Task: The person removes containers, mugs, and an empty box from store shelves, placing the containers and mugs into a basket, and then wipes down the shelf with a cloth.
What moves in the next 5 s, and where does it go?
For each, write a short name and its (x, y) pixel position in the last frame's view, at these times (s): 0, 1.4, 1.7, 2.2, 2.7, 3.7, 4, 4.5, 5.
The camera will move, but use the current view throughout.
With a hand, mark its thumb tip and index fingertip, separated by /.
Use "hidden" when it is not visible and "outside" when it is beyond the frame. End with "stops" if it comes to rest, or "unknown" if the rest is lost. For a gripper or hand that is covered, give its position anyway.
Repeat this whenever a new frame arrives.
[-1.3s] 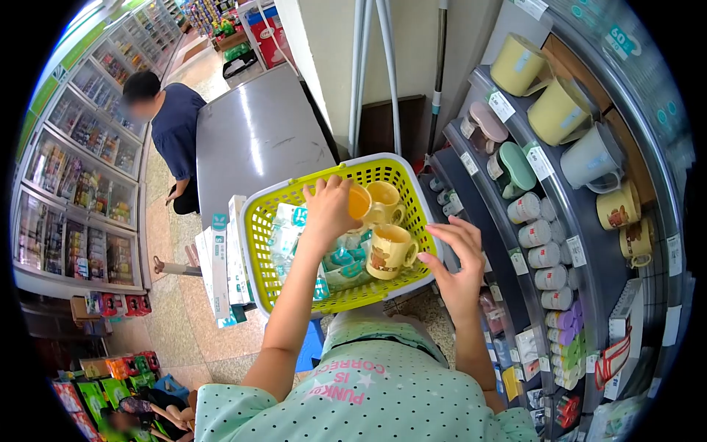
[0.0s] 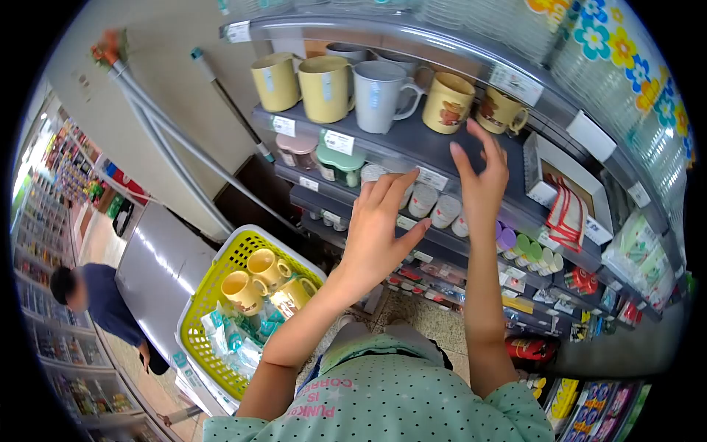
small yellow bear mug: (447, 104) (465, 144) (410, 196) (313, 251) (262, 298) (248, 315) (253, 307) stops
left hand: (421, 222)/(415, 171) (423, 227)/(406, 167) (409, 246)/(367, 179) (331, 270)/(272, 238) (274, 311)/(229, 292) (284, 308)/(241, 278) (335, 287)/(297, 240) (471, 210)/(470, 161) (511, 123)/(486, 90)
right hand: (451, 146)/(468, 125) (450, 154)/(493, 126) (391, 223)/(439, 168) (298, 288)/(317, 221) (279, 305)/(275, 245) (299, 287)/(288, 251) (332, 270)/(328, 233) (481, 251)/(494, 221) (533, 285)/(547, 261)

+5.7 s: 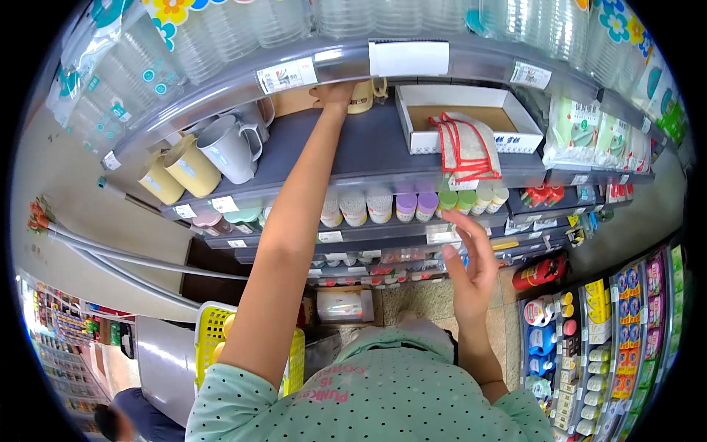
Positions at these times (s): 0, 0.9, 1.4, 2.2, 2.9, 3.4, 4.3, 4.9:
small yellow bear mug: (359, 96) (334, 156) (301, 252) (229, 336) (235, 330) (228, 327) stops
light gray mug with rounded handle: (229, 149) (229, 149) (229, 149) (229, 149) (229, 149) (229, 149) (225, 154) (200, 218)
left hand: (371, 75)/(335, 53) (353, 180)/(299, 132) (312, 279)/(237, 241) (247, 368)/(186, 365) (248, 359)/(190, 355) (260, 338)/(200, 323) (275, 325)/(214, 301) (260, 323)/(198, 302)
right hand: (443, 248)/(451, 216) (403, 225)/(413, 189) (341, 254)/(337, 231) (240, 328)/(234, 318) (232, 319)/(229, 311) (214, 268)/(207, 251) (247, 143)/(254, 128) (248, 215)/(237, 200)

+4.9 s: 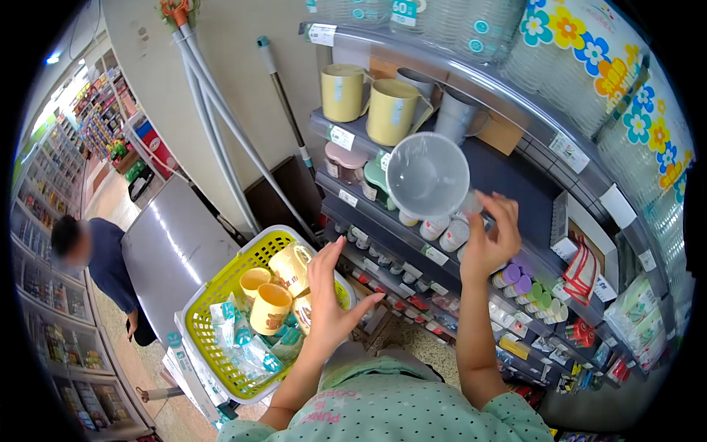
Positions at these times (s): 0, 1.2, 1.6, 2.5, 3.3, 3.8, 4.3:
light gray mug with rounded handle: (428, 177) (295, 302) (311, 296) (295, 305) stops
large pale yellow mug: (392, 112) (392, 112) (392, 112) (392, 112) (395, 113) (395, 108) (328, 238)
left hand: (375, 296)/(338, 239) (311, 318)/(274, 293) (328, 311)/(292, 286) (371, 291)/(331, 245) (373, 288)/(341, 242) (370, 288)/(336, 244) (340, 298)/(262, 251)
right hand: (462, 209)/(475, 194) (325, 291)/(324, 264) (339, 285)/(339, 259) (406, 188)/(416, 166) (424, 118)/(430, 109) (434, 135)/(441, 118) (379, 244)/(382, 224)

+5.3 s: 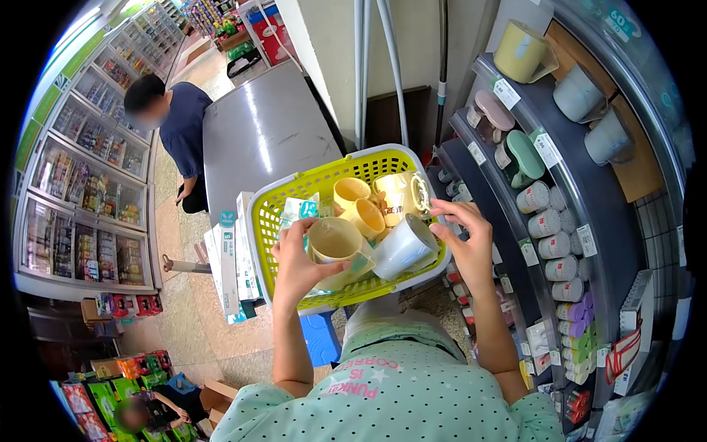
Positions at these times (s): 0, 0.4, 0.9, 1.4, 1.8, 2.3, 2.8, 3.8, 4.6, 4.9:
large pale yellow mug: (520, 52) (520, 52) (520, 52) (520, 52) (521, 52) (527, 53) (502, 106) (339, 177) (362, 169) (366, 173)
left hand: (346, 266)/(315, 223) (354, 267)/(323, 226) (381, 254)/(343, 195) (458, 268)/(444, 194) (451, 260)/(434, 185) (450, 259)/(438, 187) (440, 244)/(412, 165) (348, 184)/(321, 151) (377, 162)/(358, 154) (379, 165)/(357, 145)
right hand: (429, 226)/(433, 201) (437, 222)/(440, 199) (469, 208)/(476, 184) (548, 76)/(565, 71) (542, 63)/(554, 60) (549, 66)/(556, 64) (535, 153)/(551, 140) (435, 218)/(437, 199) (467, 235)/(466, 219) (464, 231)/(462, 216)

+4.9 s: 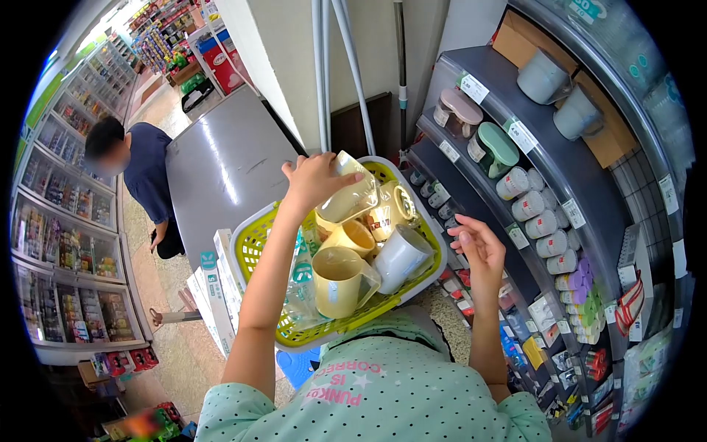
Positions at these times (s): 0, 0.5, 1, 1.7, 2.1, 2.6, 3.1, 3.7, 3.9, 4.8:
light gray mug with rounded handle: (577, 113) (577, 113) (577, 113) (575, 114) (580, 114) (569, 127) (470, 170) (284, 220) (281, 220) (292, 228)
left hand: (361, 180)/(333, 163) (432, 175)/(416, 130) (569, 166)/(562, 135) (583, 162)/(577, 137) (583, 163)/(577, 134) (542, 177)/(546, 94) (428, 263)/(442, 155) (296, 245)/(251, 200) (295, 232)/(259, 200) (300, 230)/(255, 204)
right hand: (462, 231)/(456, 217) (497, 210)/(495, 194) (602, 146)/(611, 142) (593, 128)/(597, 129) (592, 134)/(599, 136) (586, 174)/(598, 165) (501, 212)/(517, 197) (323, 249)/(333, 237) (308, 242)/(320, 234) (313, 234)/(326, 219)

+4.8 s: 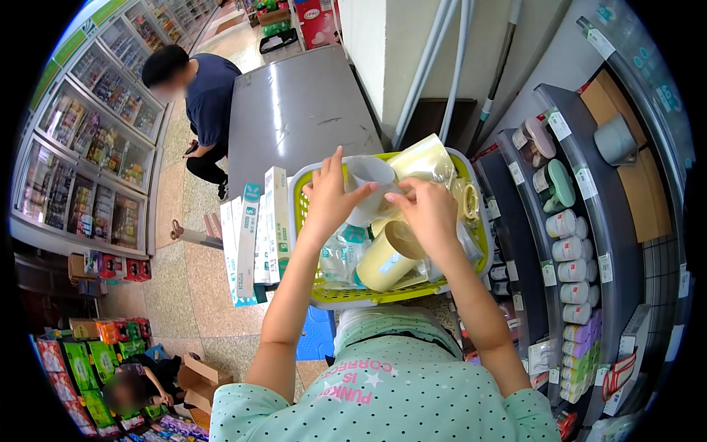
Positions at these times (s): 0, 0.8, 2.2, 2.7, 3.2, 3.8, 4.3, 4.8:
gray mug with angular handle: (616, 140) (616, 140) (615, 138) (625, 142) (634, 167) (443, 219) (352, 250) (343, 254)
left hand: (376, 189)/(337, 150) (533, 221)/(536, 157) (605, 168)/(605, 131) (603, 163)/(601, 117) (590, 190)/(608, 130) (402, 263)/(432, 173) (340, 285)/(323, 220) (329, 287)/(319, 221)
right hand: (388, 198)/(403, 189) (552, 190)/(562, 177) (627, 153)/(628, 157) (633, 163)/(637, 166) (632, 199)/(635, 199) (493, 211)/(496, 205) (380, 231)/(390, 227) (391, 232)/(399, 220)

